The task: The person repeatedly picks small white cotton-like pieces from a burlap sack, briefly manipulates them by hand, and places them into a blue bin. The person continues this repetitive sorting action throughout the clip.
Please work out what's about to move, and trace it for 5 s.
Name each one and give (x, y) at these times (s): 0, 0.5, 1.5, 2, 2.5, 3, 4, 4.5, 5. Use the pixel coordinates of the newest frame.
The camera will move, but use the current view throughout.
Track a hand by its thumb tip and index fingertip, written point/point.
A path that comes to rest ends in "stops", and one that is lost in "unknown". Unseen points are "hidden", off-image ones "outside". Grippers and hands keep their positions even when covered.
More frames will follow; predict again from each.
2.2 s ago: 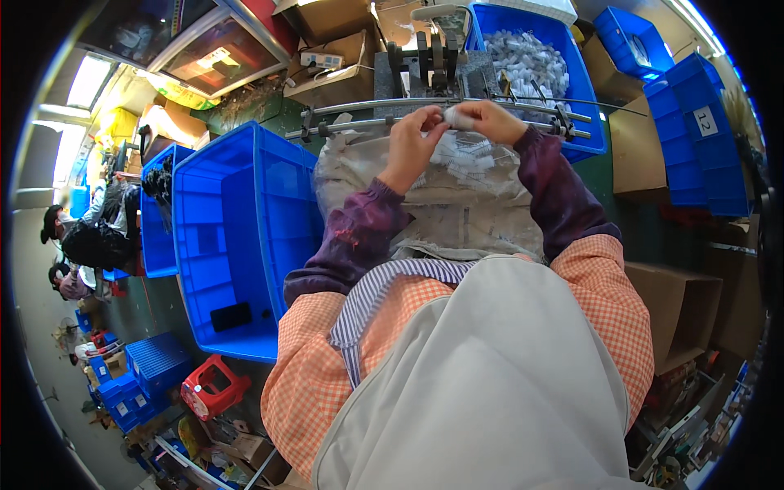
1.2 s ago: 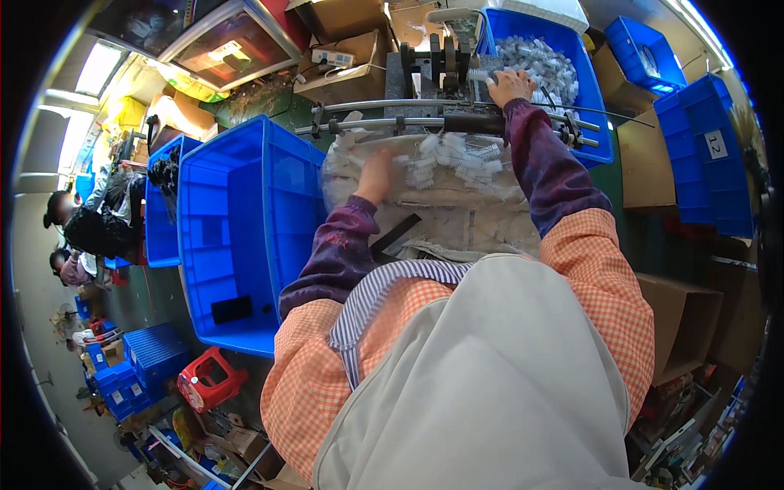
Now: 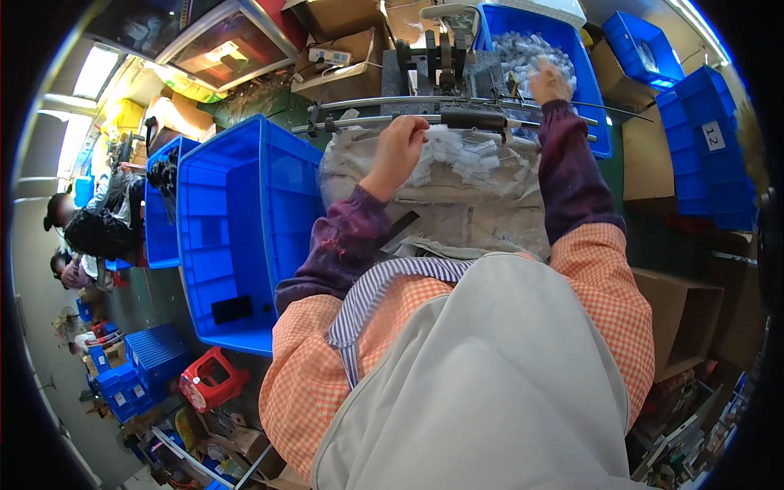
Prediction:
small white cylindrical piece: (435, 131) (476, 75) (474, 72) (448, 72) (487, 66) hidden hidden hidden hidden
small white cylindrical piece: hidden hidden hidden (426, 162) (439, 153) (485, 105) (471, 73) stops
left hand: (421, 131)/(423, 126) (448, 162)/(451, 147) (438, 160)/(438, 156) (439, 161)/(441, 154) (458, 153)/(459, 149) (489, 138)/(491, 134) (430, 159)/(431, 145) (427, 155)/(429, 142) (413, 163)/(414, 153)
right hand: (526, 72)/(531, 65) (480, 77)/(480, 71) (482, 76)/(487, 72) (455, 77)/(460, 72) (508, 71)/(509, 70) (486, 103)/(479, 109) (478, 75)/(478, 69) stops

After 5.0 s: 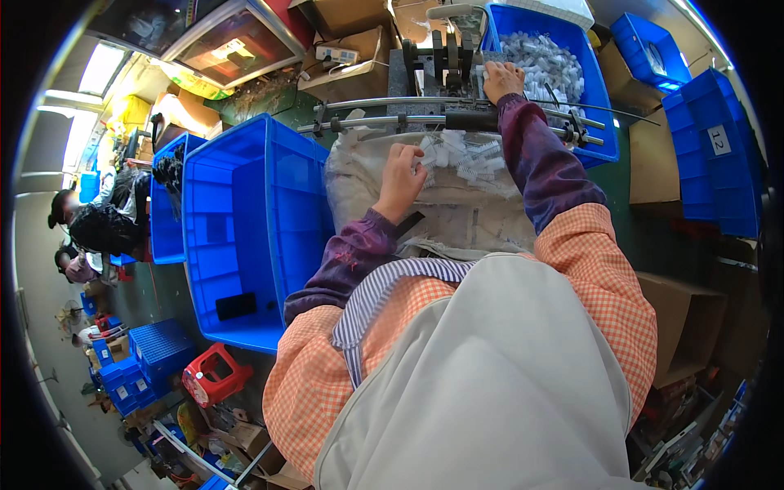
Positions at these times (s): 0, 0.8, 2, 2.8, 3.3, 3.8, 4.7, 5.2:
small white cylindrical piece: (479, 73) (478, 72) (473, 72) (494, 65) hidden hidden hidden hidden
small white cylindrical piece: (416, 164) (415, 169) (412, 171) (432, 160) (475, 122) (478, 72) (478, 71) (470, 72)
left hand: (418, 164)/(419, 154) (420, 172)/(419, 162) (419, 165)/(421, 155) (441, 154)/(446, 146) (463, 138)/(465, 123) (419, 182)/(415, 164) (467, 181)/(471, 166) (465, 178)/(475, 167)
right hand: (487, 74)/(486, 70) (485, 73)/(485, 69) (481, 80)/(487, 76) (509, 74)/(508, 69) (477, 119)/(466, 111) (484, 72)/(483, 68) (480, 72)/(480, 66) (479, 79)/(486, 75)

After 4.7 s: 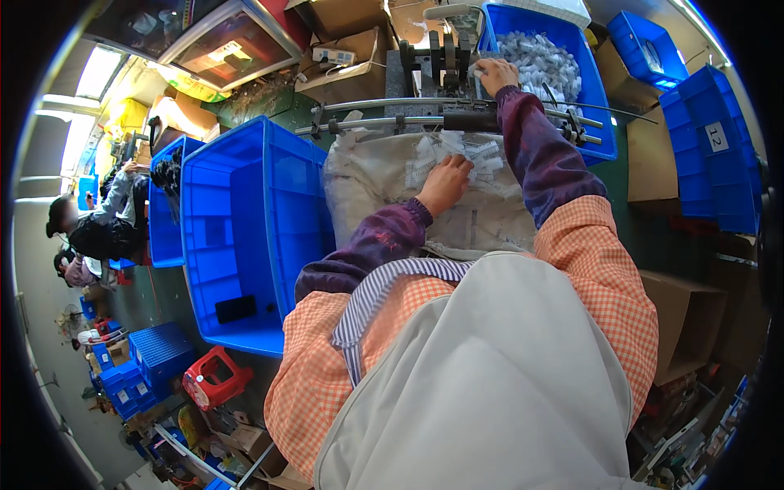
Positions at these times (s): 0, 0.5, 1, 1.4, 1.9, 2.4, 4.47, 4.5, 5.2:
small white cylindrical piece: hidden hidden (450, 160) (457, 152) (491, 82) (477, 72) hidden hidden hidden
small white cylindrical piece: hidden hidden hidden hidden hidden hidden (496, 115) (496, 103) (475, 73)
left hand: (466, 181)/(471, 167) (465, 178)/(475, 168) (456, 167)/(464, 156) (462, 157)/(471, 148) (481, 169)/(481, 151) (481, 190)/(492, 179) (491, 138)/(492, 120) (493, 145)/(494, 125) (487, 185)/(496, 172)
right hand: (479, 72)/(478, 66) (478, 79)/(485, 75) (483, 80)/(486, 74) (535, 64)/(539, 65) (491, 90)/(488, 84) (485, 74)/(481, 70) (498, 115)/(488, 110) (497, 104)/(490, 99) (480, 72)/(480, 67)

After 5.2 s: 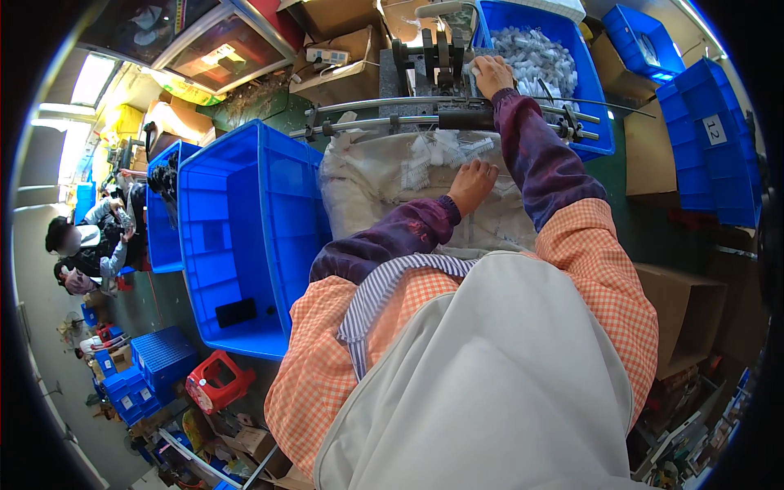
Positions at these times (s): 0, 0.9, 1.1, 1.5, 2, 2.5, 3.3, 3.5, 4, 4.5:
small white cylindrical piece: (469, 70) (451, 72) (453, 70) (492, 59) hidden hidden hidden hidden hidden hidden
small white cylindrical piece: hidden hidden hidden (488, 145) (496, 110) (471, 69) (472, 69) (472, 69) (448, 69) (512, 59)
left hand: (483, 183)/(492, 170) (478, 182)/(488, 175) (474, 177)/(483, 167) (484, 163)/(488, 152) (492, 144)/(487, 122) (487, 173)/(478, 162) (477, 170)/(472, 166) (468, 168)/(467, 169) (470, 158)/(469, 154) (477, 144)/(478, 140)
right hand: (474, 69)/(474, 64) (455, 76)/(460, 71) (464, 78)/(467, 72) (512, 66)/(513, 61) (496, 108)/(487, 104) (479, 69)/(477, 65) (478, 68)/(483, 62) (482, 76)/(490, 73) (459, 78)/(463, 72) (528, 65)/(531, 62)

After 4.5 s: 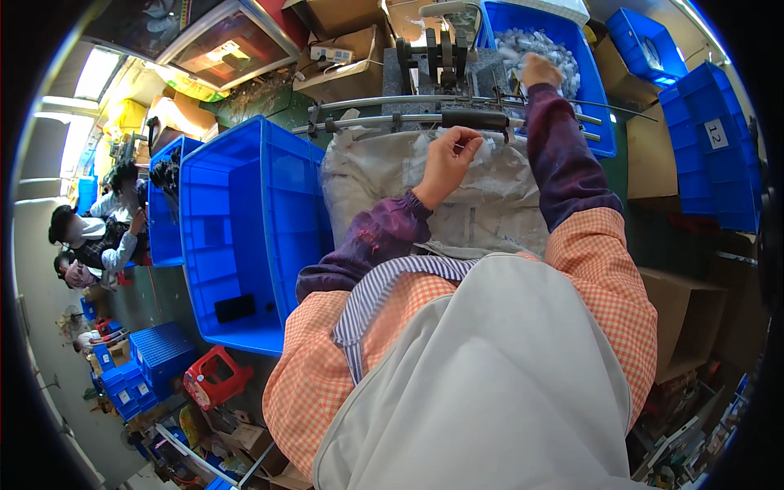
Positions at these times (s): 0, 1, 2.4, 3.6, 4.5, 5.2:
small white cylindrical piece: (463, 147) (474, 71) (449, 68) hidden hidden hidden
small white cylindrical piece: hidden hidden hidden (484, 70) (476, 70) (467, 69)
left hand: (479, 143)/(480, 140) (488, 166)/(493, 154) (470, 150)/(473, 143) (491, 175)/(500, 163) (479, 171)/(483, 162) (482, 157)/(488, 144)
right hand: (532, 66)/(535, 63) (479, 73)/(478, 67) (459, 76)/(464, 71) (488, 74)/(484, 69) (487, 76)/(493, 71) (480, 78)/(483, 72)

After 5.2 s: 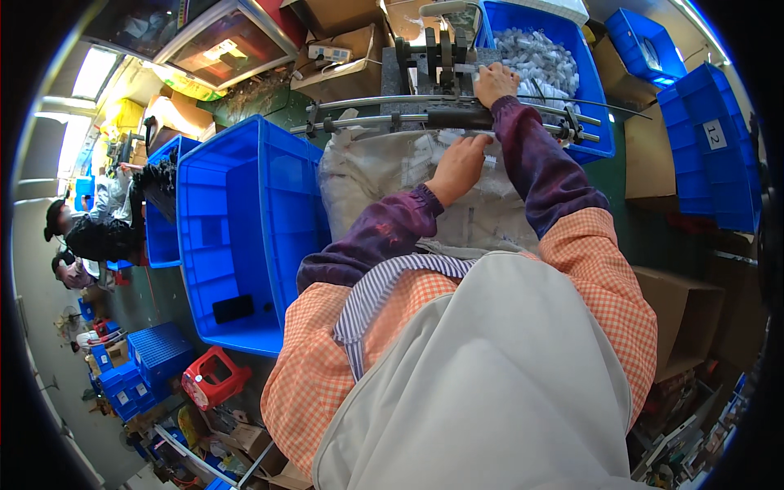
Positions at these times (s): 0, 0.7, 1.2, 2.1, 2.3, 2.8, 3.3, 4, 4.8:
small white cylindrical piece: (489, 142) (494, 118) (476, 69) (472, 68) (471, 69) (476, 70) (448, 68) hidden hidden
small white cylindrical piece: hidden hidden hidden hidden hidden hidden hidden (491, 131) (473, 70)
left hand: (481, 157)/(487, 144) (485, 116)/(482, 104) (490, 177)/(496, 164) (497, 167)/(501, 151) (497, 168)/(502, 153) (497, 167)/(500, 153) (481, 148)/(480, 135) (485, 138)/(481, 126) (463, 175)/(465, 168)
right hand: (479, 77)/(482, 71) (493, 113)/(482, 107) (483, 70)/(479, 65) (475, 67)/(475, 65) (473, 67)/(473, 64) (484, 73)/(490, 69) (455, 75)/(461, 70) (540, 74)/(542, 68) (480, 71)/(479, 67)

